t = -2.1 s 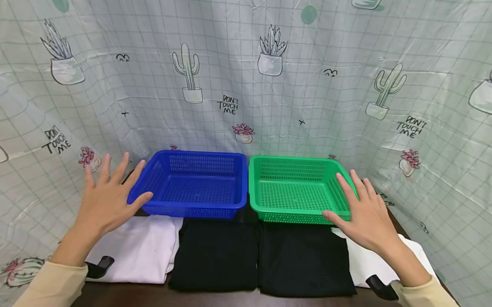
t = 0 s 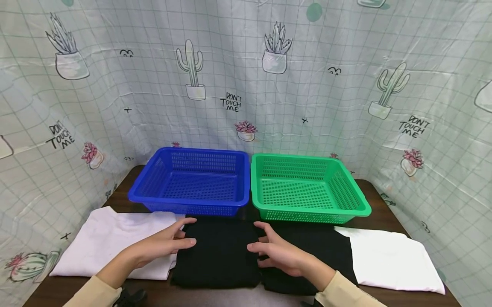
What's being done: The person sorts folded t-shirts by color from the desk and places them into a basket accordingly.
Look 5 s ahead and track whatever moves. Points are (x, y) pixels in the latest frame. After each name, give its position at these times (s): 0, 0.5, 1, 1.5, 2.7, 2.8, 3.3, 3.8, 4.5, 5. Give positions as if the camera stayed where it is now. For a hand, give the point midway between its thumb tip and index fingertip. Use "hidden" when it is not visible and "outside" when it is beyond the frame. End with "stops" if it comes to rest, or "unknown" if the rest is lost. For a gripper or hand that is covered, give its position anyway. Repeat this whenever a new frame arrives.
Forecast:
black folded t-shirt: (218, 252) (216, 252) (211, 246) (196, 186) (194, 179) (194, 180) (193, 184) (193, 184) (198, 183) (198, 183)
left hand: (198, 227) (208, 233) (200, 221) (183, 166) (185, 166) (185, 168) (183, 176) (183, 179) (189, 163) (221, 186)
right hand: (254, 232) (241, 234) (239, 225) (225, 172) (217, 171) (217, 172) (214, 180) (215, 181) (237, 171) (319, 203)

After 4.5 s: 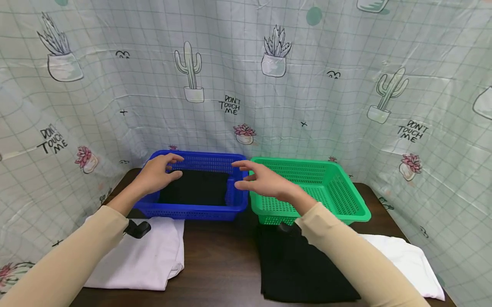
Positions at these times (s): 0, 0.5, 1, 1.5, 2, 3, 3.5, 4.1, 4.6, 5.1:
black folded t-shirt: (307, 263) (307, 263) (307, 263) (307, 263) (299, 262) (263, 262) (232, 223) (201, 181) (195, 175) (194, 178)
left hand: (186, 167) (220, 191) (254, 231) (264, 238) (266, 239) (243, 234) (210, 194) (186, 161) (179, 157) (177, 161)
right hand: (236, 175) (320, 208) (350, 240) (344, 244) (327, 246) (284, 242) (261, 207) (231, 171) (222, 165) (219, 168)

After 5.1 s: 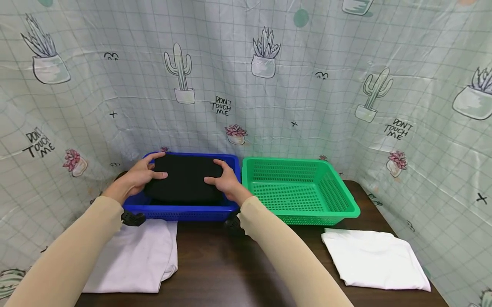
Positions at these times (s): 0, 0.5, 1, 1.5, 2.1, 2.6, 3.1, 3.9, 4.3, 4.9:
pale lavender-white folded t-shirt: (117, 255) (117, 255) (117, 255) (117, 255) (117, 255) (117, 255) (117, 255) (117, 255) (117, 255) (128, 259)
left hand: (169, 163) (170, 165) (169, 170) (171, 176) (170, 177) (167, 174) (130, 175) (93, 231) (91, 237) (101, 237)
right hand: (211, 168) (211, 172) (210, 174) (209, 178) (210, 179) (209, 177) (208, 187) (202, 229) (199, 234) (183, 237)

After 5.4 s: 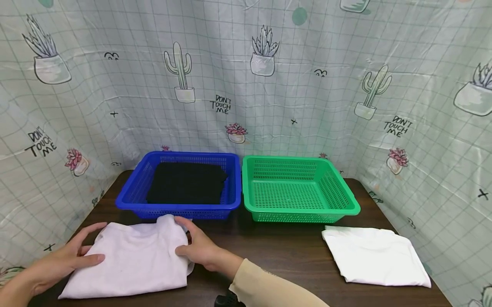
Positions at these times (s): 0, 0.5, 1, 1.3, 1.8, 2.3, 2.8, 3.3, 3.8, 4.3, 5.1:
pale lavender-white folded t-shirt: (134, 259) (135, 259) (143, 259) (161, 256) (205, 230) (268, 187) (294, 178) (295, 182) (294, 186) (292, 189) (292, 192)
left hand: (111, 233) (115, 242) (125, 246) (139, 241) (176, 215) (241, 173) (268, 166) (273, 170) (276, 174) (274, 177) (274, 185)
right hand: (177, 234) (171, 241) (181, 242) (196, 234) (243, 208) (297, 174) (318, 167) (317, 173) (315, 177) (313, 180) (312, 187)

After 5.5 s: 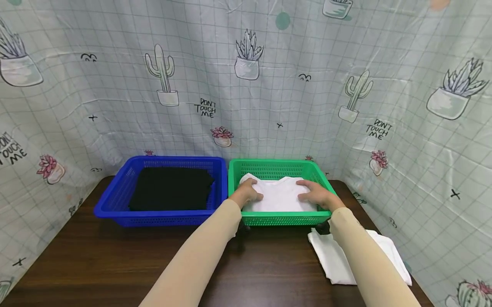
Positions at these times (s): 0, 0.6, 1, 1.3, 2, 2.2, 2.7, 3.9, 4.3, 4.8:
white folded t-shirt: (355, 257) (355, 257) (355, 257) (355, 257) (355, 257) (355, 257) (352, 258) (345, 257) (345, 239) (313, 196)
left hand: (261, 188) (268, 184) (290, 188) (308, 210) (317, 243) (319, 245) (323, 247) (323, 246) (322, 227) (292, 185)
right hand: (298, 189) (314, 181) (354, 193) (376, 215) (388, 239) (389, 242) (375, 242) (356, 240) (359, 220) (331, 183)

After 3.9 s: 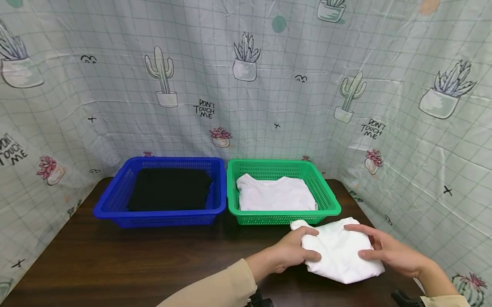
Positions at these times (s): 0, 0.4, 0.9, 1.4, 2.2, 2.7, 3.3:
white folded t-shirt: (341, 251) (341, 231) (311, 191) (288, 183) (278, 188) (276, 193) (275, 193)
left hand: (320, 243) (319, 224) (290, 184) (271, 177) (262, 181) (262, 185) (259, 188)
right hand: (353, 237) (355, 217) (328, 182) (305, 175) (295, 181) (294, 185) (294, 188)

